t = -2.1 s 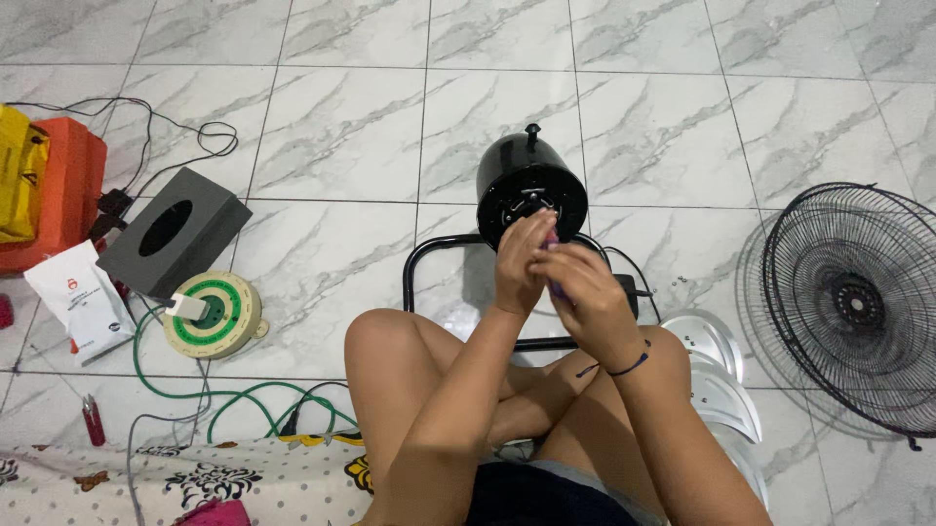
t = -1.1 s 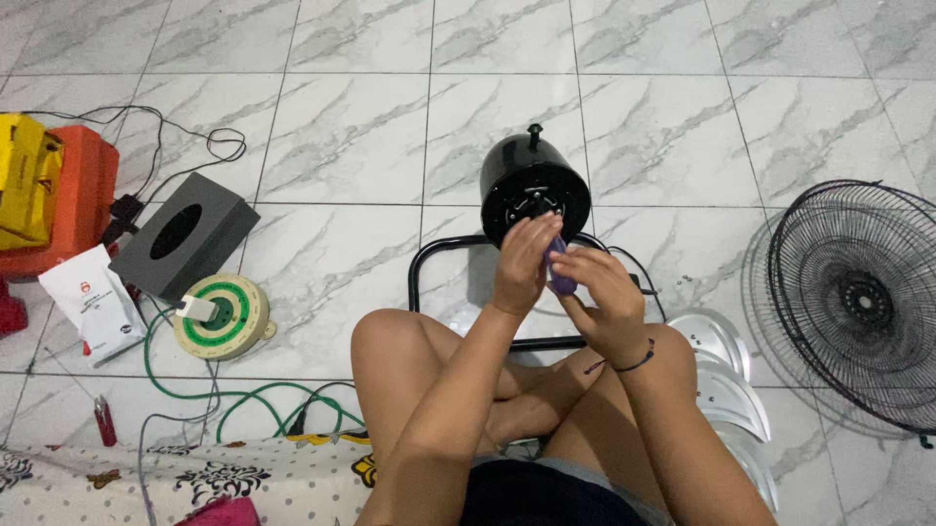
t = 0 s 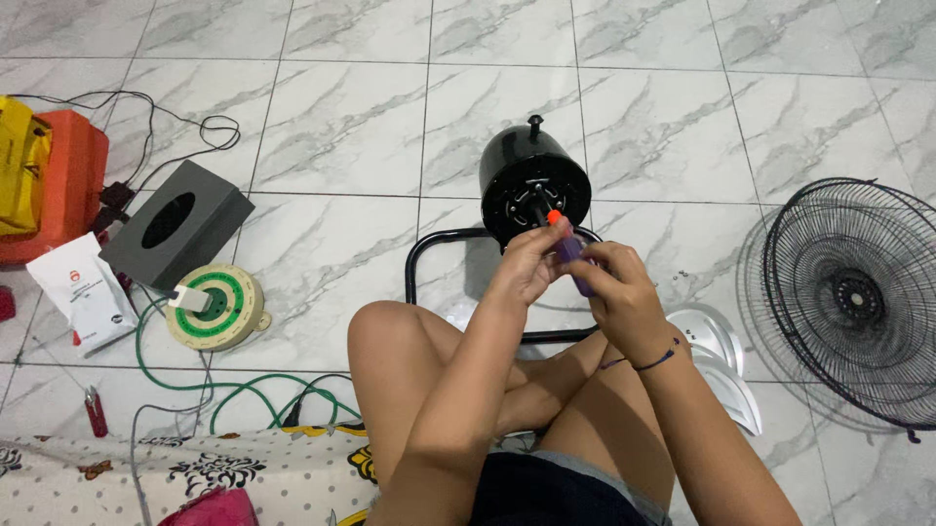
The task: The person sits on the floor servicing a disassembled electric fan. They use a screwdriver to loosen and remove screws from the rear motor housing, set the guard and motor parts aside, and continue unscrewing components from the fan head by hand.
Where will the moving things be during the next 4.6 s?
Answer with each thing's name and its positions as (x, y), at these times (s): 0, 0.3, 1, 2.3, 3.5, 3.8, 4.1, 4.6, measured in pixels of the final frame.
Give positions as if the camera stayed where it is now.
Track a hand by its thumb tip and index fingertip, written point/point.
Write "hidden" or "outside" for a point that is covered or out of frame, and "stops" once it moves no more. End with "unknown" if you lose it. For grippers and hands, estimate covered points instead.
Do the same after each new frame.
purple screwdriver with orange collar: (566, 241) (576, 241) (571, 237) (560, 230) (573, 231) stops
left hand: (555, 220)/(565, 229) (558, 222)/(575, 223) (551, 214)/(570, 223) (549, 210)/(563, 220) (557, 217)/(569, 224) (561, 218)/(576, 220) (546, 202)/(563, 216) (553, 210)/(568, 214)
right hand: (590, 278)/(572, 262) (570, 266)/(603, 255) (568, 266)/(591, 248) (573, 274)/(573, 245) (575, 257)/(601, 251) (604, 263)/(589, 254) (606, 258)/(589, 241) (579, 253)/(616, 222)

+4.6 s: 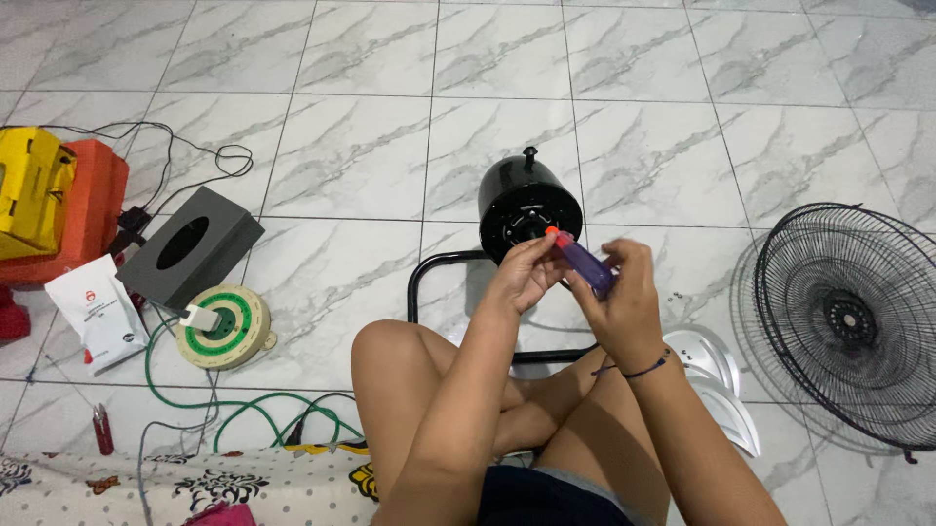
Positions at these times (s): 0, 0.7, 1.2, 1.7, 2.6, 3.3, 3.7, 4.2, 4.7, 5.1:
right hand: (571, 273)/(606, 244) (553, 286)/(574, 265) (556, 290)/(593, 259) (553, 299)/(580, 265) (572, 270)/(587, 249) (560, 279)/(600, 250) (563, 279)/(578, 249) (563, 278)/(597, 250) stops

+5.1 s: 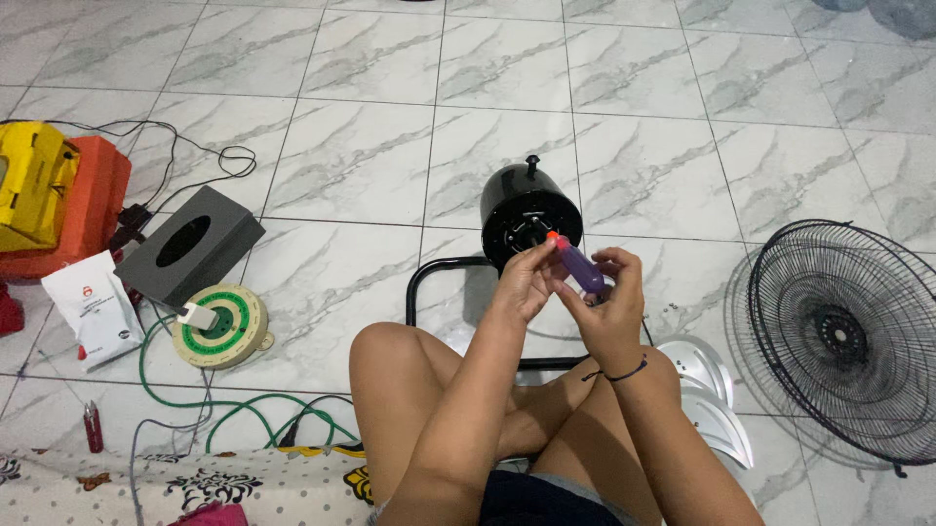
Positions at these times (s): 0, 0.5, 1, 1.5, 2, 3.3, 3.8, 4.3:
purple screwdriver with orange collar: (567, 253) (568, 256) (578, 254) (588, 255) (591, 256) (656, 286) (594, 273) (591, 274)
left hand: (548, 241)/(558, 244) (549, 242)/(564, 246) (547, 241)/(562, 244) (507, 246)/(532, 250) (507, 244)/(531, 248) (514, 263)/(515, 267) (544, 248)/(539, 242) (540, 249)/(535, 244)
right hand: (559, 283)/(598, 256) (564, 274)/(592, 259) (581, 268)/(599, 252) (602, 265)/(615, 254) (607, 268)/(621, 256) (700, 289)/(703, 285) (598, 286)/(618, 277) (591, 288)/(614, 281)

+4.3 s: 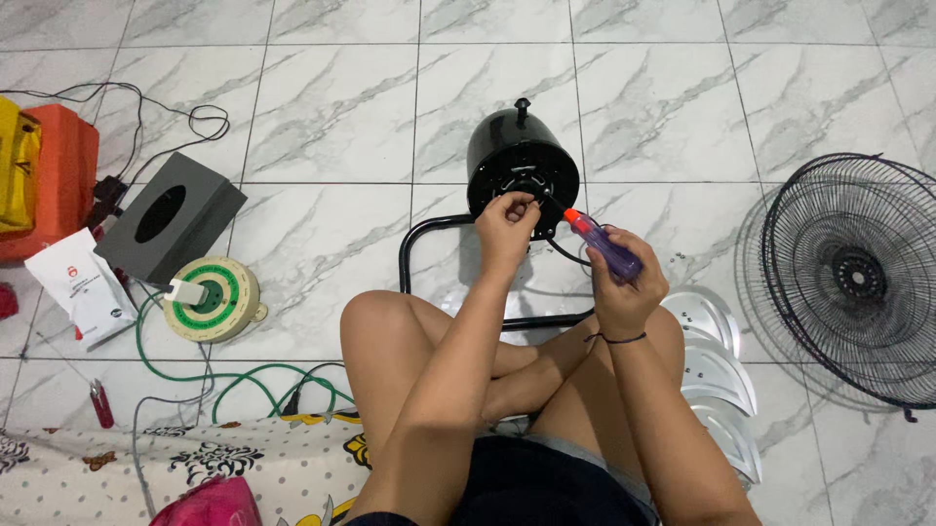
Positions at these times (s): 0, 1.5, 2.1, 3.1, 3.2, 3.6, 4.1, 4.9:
left hand: (535, 205)/(530, 199) (536, 208)/(532, 197) (537, 207)/(535, 197) (571, 233)/(576, 217) (572, 237)/(572, 221) (565, 219)/(575, 230) (563, 218)/(576, 227) (572, 217)/(583, 225)
right hand: (589, 246)/(614, 237) (575, 258)/(574, 222) (596, 272)/(568, 246) (586, 263)/(610, 251) (590, 264)/(604, 250) (590, 277)/(577, 271) (590, 268)/(606, 250) (592, 274)/(596, 255)

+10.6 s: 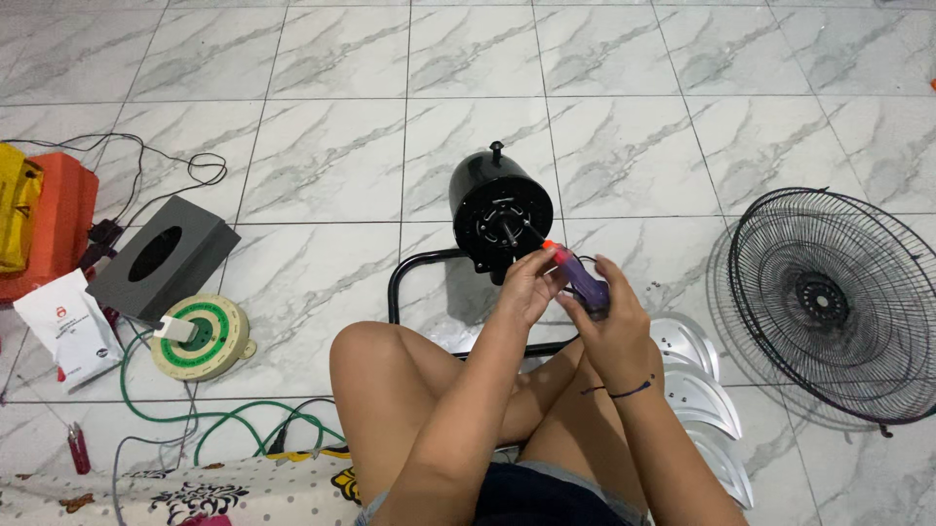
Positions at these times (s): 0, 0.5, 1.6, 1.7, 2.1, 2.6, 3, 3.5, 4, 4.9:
purple screwdriver with orange collar: (566, 262) (566, 263) (572, 258) (572, 258) (573, 258) (573, 262) (585, 270) (584, 340) (546, 338) (543, 319)
left hand: (548, 248)/(558, 249) (547, 250)/(560, 248) (541, 249)/(553, 242) (535, 252)/(543, 238) (516, 222)/(534, 225) (524, 225)/(532, 228) (529, 234)/(537, 235) (555, 294)/(558, 304) (528, 322)/(518, 318) (519, 318)/(524, 323)
right hand: (568, 296)/(599, 264) (573, 292)/(589, 275) (579, 279)/(596, 261) (581, 283)/(594, 262) (583, 286)/(591, 268) (587, 289)/(593, 271) (605, 296)/(616, 276) (564, 297)/(562, 300) (535, 299)/(528, 303) (540, 286)/(536, 300)

